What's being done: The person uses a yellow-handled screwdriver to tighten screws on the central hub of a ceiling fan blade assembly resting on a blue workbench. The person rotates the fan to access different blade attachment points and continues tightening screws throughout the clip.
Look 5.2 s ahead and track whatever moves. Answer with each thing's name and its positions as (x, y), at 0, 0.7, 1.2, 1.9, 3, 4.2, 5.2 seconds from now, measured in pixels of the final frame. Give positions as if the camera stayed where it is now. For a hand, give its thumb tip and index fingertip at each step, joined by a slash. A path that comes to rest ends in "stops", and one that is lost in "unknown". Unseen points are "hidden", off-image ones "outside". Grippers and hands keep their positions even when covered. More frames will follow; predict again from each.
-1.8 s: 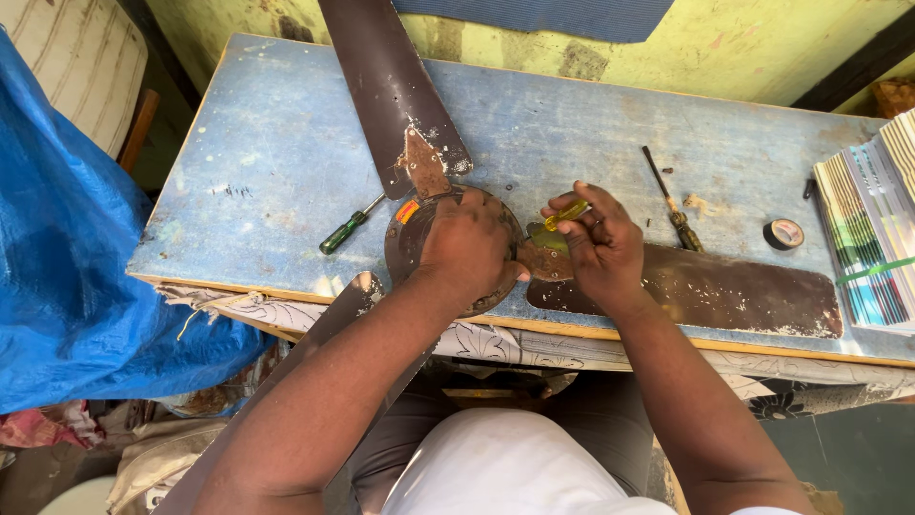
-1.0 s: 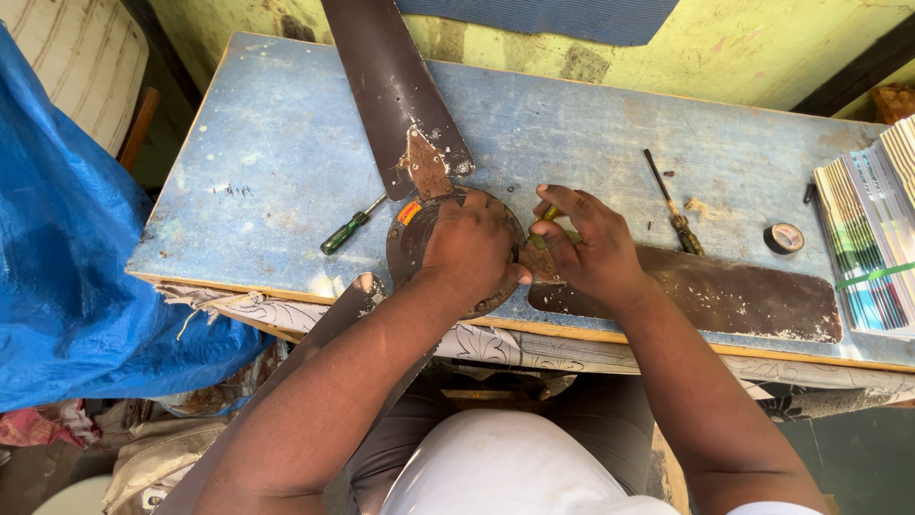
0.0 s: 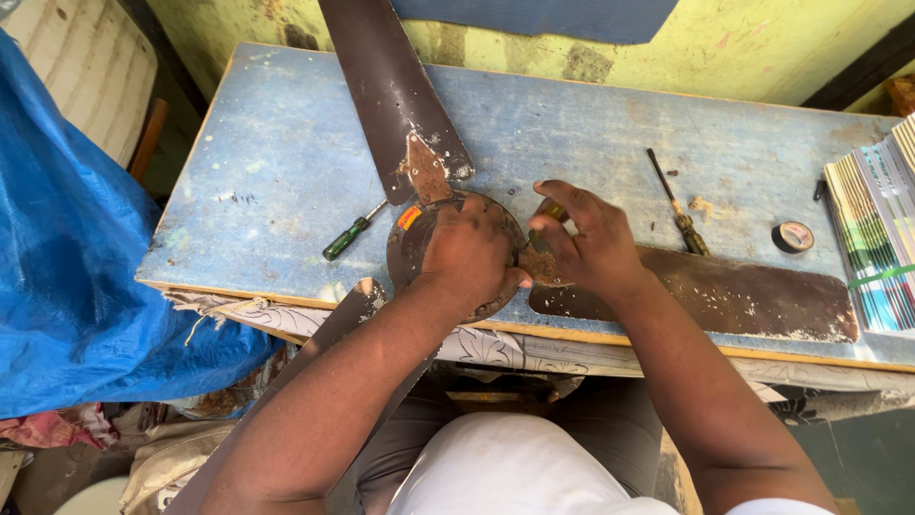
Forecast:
yellow-handled screwdriver: (550, 216) (540, 233) (547, 230) (541, 224) (537, 228) stops
right hand: (529, 219)/(536, 183) (552, 226)/(539, 212) (548, 223)/(557, 197) (546, 235)/(536, 195) (536, 233)/(530, 209) (548, 221)/(550, 193) (543, 227)/(540, 206)

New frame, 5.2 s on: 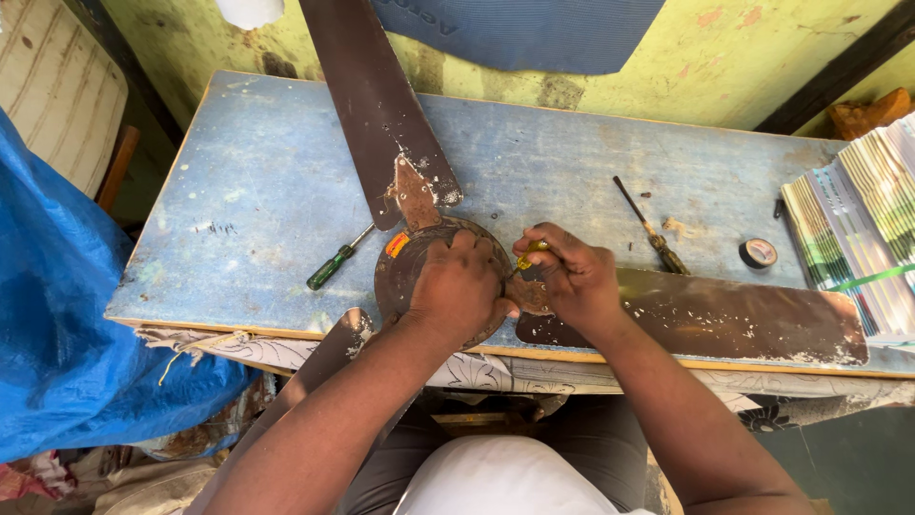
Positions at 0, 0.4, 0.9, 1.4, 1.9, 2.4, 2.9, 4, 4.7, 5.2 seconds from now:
yellow-handled screwdriver: (526, 259) (527, 261) (528, 253) (530, 257) (530, 256) (531, 257) (532, 259) (600, 309) (573, 225) (679, 182)
left hand: (512, 316)/(476, 282) (517, 315)/(476, 273) (516, 310)/(480, 271) (515, 314)/(477, 273) (515, 315)/(479, 276) (515, 313)/(477, 274) (514, 317)/(471, 282) (516, 338)/(478, 271) stops
right hand: (530, 253)/(527, 233) (539, 265)/(519, 247) (524, 261)/(515, 246) (531, 258)/(527, 241) (529, 257)/(525, 238) (532, 255)/(528, 237) (532, 251)/(526, 234) (569, 359)/(567, 272) (571, 249)/(568, 230) (678, 199)/(676, 185)

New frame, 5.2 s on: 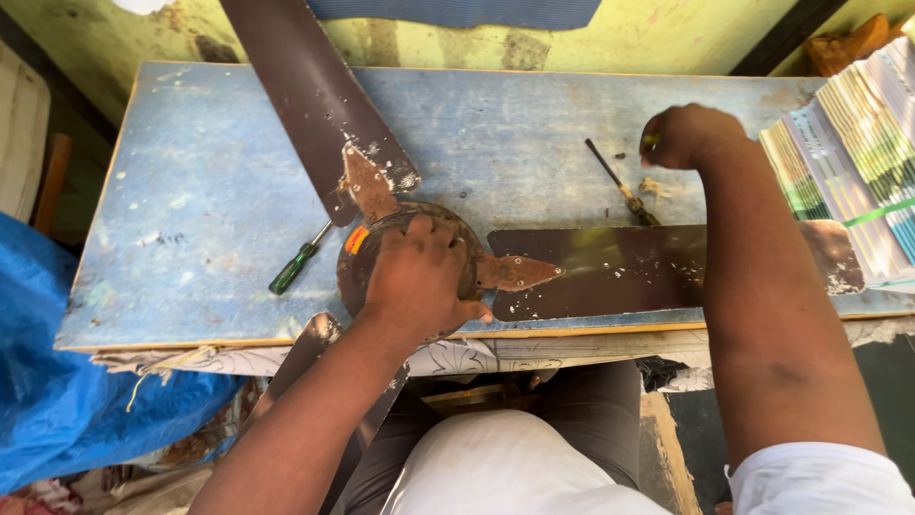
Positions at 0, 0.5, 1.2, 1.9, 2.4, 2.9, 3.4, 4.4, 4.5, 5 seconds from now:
yellow-handled screwdriver: (650, 142) (571, 164) (464, 194) (490, 221) (502, 220) (502, 217) (512, 208) (512, 216) stops
brown three-blade ceiling fan: (410, 269) (410, 270) (412, 276) (411, 284) stops
left hand: (486, 318)/(447, 252) (489, 323)/(444, 258) (487, 326)/(442, 263) (450, 244)/(453, 220) (456, 240)/(454, 233) (477, 238)/(463, 236) (483, 242)/(471, 234) (472, 236)/(469, 227) stops
right hand: (650, 160)/(648, 145) (622, 157)/(617, 150) (479, 204)/(468, 193) (477, 233)/(475, 227) (476, 235)/(475, 229) (478, 234)/(479, 230) (487, 225)/(489, 219) (487, 229)/(482, 222) stops

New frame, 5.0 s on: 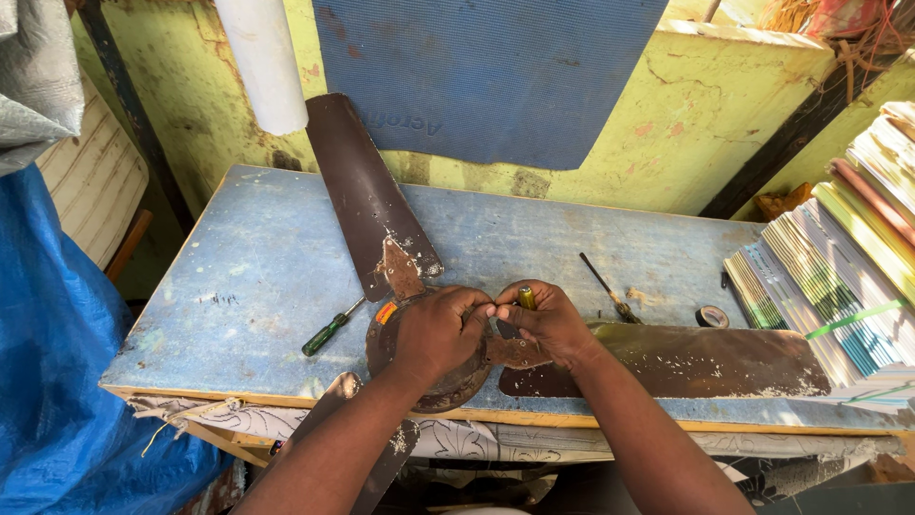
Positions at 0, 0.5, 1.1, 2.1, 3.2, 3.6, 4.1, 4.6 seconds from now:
yellow-handled screwdriver: (526, 299) (555, 289) (510, 345) (487, 337) (490, 360) stops
left hand: (490, 310)/(486, 307) (471, 289)/(476, 283) (460, 274)/(472, 283) (456, 272)/(472, 287) stops
right hand: (499, 309)/(497, 305) (530, 301)/(528, 295) (503, 364)/(494, 359) (490, 358)/(488, 354) (488, 363)/(493, 350) (487, 361)/(492, 349) (500, 362)/(487, 353) (478, 364)/(493, 354)

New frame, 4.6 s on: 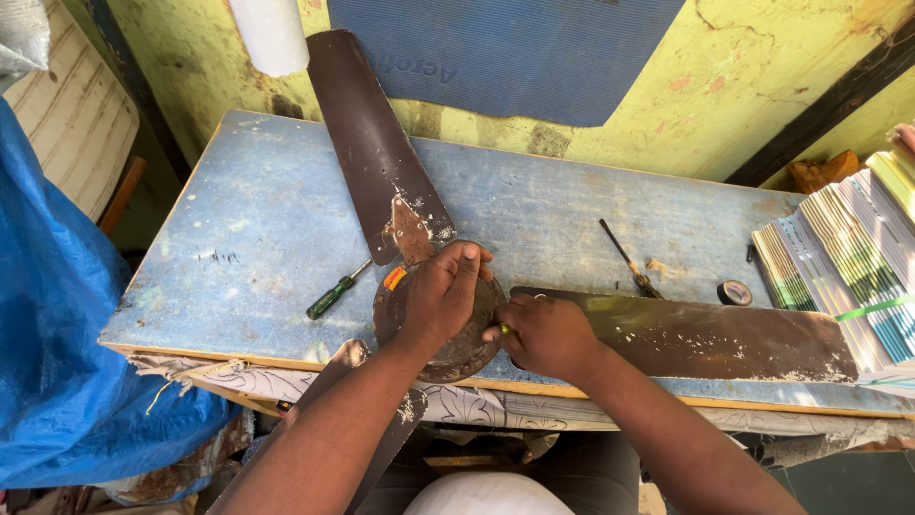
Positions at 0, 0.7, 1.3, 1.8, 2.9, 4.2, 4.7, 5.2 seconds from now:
yellow-handled screwdriver: (505, 330) (512, 334) (513, 328) (508, 318) (565, 283) (524, 284) (518, 293) (515, 296)
left hand: (475, 247)/(486, 263) (475, 246)/(489, 263) (475, 245)/(488, 262) (462, 246)/(472, 260) (479, 265)/(488, 262) stops
right hand: (490, 338)/(506, 328) (497, 340)/(500, 331) (493, 337)/(511, 327) (498, 325)/(502, 318) (572, 282)/(577, 247) (507, 293)/(509, 253) (525, 292)/(512, 269) (514, 297)/(505, 272)

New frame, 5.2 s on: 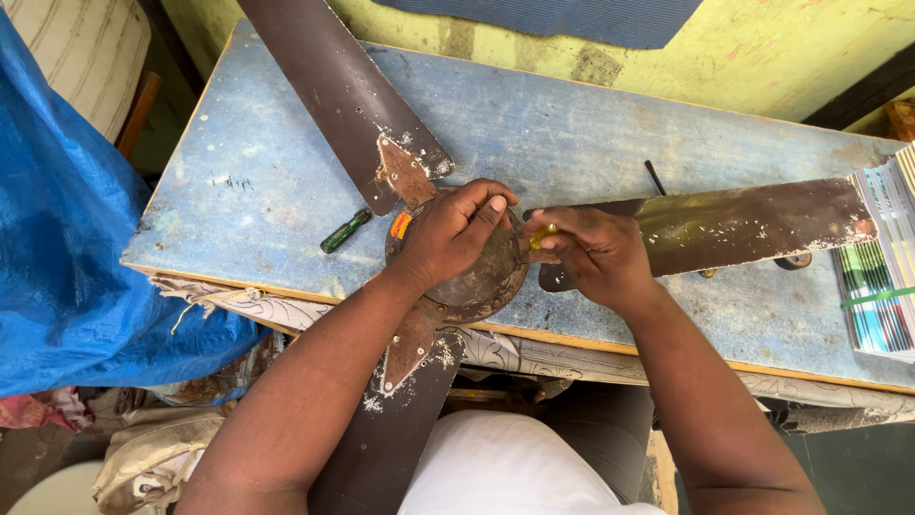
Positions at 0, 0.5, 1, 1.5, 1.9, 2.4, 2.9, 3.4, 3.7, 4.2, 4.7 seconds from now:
yellow-handled screwdriver: (540, 237) (540, 241) (542, 242) (538, 240) (537, 243) (540, 235) (539, 243) (542, 246) (593, 242) (684, 324) (626, 337)
left hand: (503, 200)/(514, 203) (501, 201)/(512, 204) (516, 216)/(522, 213) (498, 200)/(510, 203) (495, 200)/(510, 204) (500, 200)/(513, 201) (499, 198)/(513, 199) (500, 205)/(511, 204) (486, 194)/(504, 196) (421, 320)/(354, 229) (337, 359)/(332, 383)
right hand: (538, 239)/(531, 211) (552, 246)/(532, 219) (541, 228)/(540, 203) (544, 250)/(527, 223) (549, 253)/(524, 227) (538, 239)/(532, 222) (539, 235)/(531, 223) (539, 240)/(534, 225) (620, 251)/(638, 234) (652, 310)/(660, 307) (631, 284)/(622, 298)

